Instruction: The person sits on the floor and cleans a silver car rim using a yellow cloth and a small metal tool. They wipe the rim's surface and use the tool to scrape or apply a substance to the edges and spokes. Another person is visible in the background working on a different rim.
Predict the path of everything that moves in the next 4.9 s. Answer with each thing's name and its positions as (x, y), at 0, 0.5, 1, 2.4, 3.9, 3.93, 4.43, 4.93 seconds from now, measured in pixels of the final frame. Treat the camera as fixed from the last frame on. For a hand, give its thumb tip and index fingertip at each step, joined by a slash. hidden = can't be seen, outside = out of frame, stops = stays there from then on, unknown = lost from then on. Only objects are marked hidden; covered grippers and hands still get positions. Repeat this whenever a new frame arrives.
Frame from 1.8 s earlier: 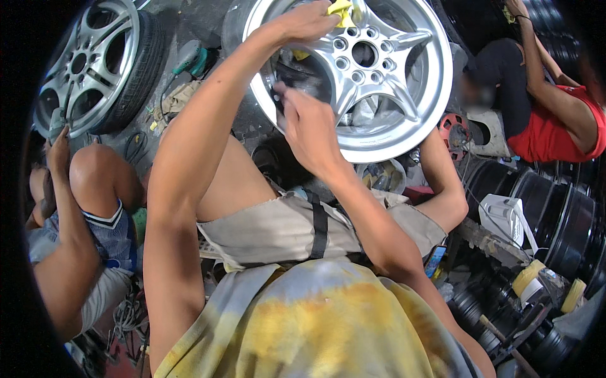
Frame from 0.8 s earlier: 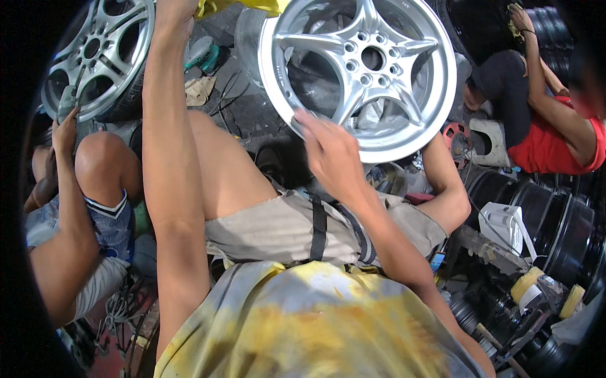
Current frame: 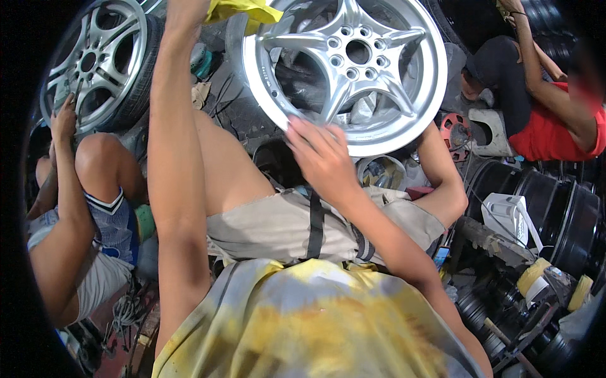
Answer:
yellow cloth: (242, 11) (253, 3) (283, 21) (389, 124) (217, 23) (220, 38) (226, 109) (232, 33)
small dark sanding piece: hidden hidden (352, 130) (444, 156) (353, 139) (352, 137) (372, 142) (363, 143)
left hand: outside outside outside (394, 153)/(400, 125) (188, 38)/(199, 37) (195, 39)/(203, 39) (222, 84)/(225, 91) (220, 12)/(226, 20)
right hand: (302, 150)/(299, 131) (300, 147)/(299, 132) (353, 140)/(353, 137) (448, 160)/(443, 152) (364, 170)/(353, 154) (356, 170)/(343, 152) (370, 167)/(363, 153) (359, 157)/(363, 153)

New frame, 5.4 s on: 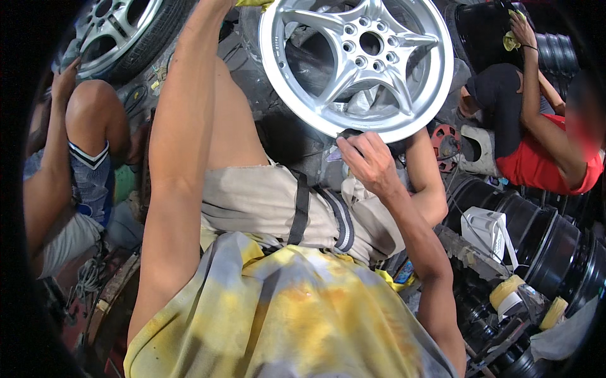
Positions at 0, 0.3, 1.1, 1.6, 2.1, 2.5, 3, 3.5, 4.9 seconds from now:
yellow cloth: (254, 3) (252, 3) (241, 3) outside (235, 56) (265, 100) outside (389, 27) (340, 9)
small dark sanding piece: (349, 134) (350, 133) (348, 133) (325, 115) (383, 143) (413, 81) (367, 99) (417, 126) (417, 105)
left hand: outside outside outside outside (235, 29)/(236, 42) (286, 70)/(279, 64) outside (388, 61)/(396, 40) outside
right hand: (349, 156)/(342, 140) (352, 157)/(344, 140) (350, 157)/(342, 142) (310, 131)/(305, 118) (385, 160)/(377, 146) (407, 81)/(409, 80) (376, 90)/(366, 89) (430, 126)/(418, 117) (420, 124)/(415, 119)

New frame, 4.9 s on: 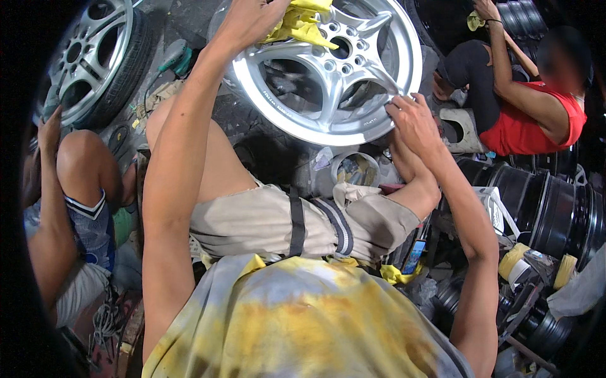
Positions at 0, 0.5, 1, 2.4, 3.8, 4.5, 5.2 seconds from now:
yellow cloth: (301, 23) (294, 23) (301, 25) (291, 27) (280, 20) (281, 22) (266, 16)
small dark sanding piece: (391, 100) hidden hidden hidden hidden hidden (315, 131)
left hand: outside outside (287, 1)/outside outside outside outside outside
right hand: (397, 118)/(391, 114) (384, 133)/(375, 123) (385, 111)/(379, 107) (387, 129)/(379, 124) (368, 131)/(357, 126) (325, 142)/(318, 129) (331, 139)/(322, 132)

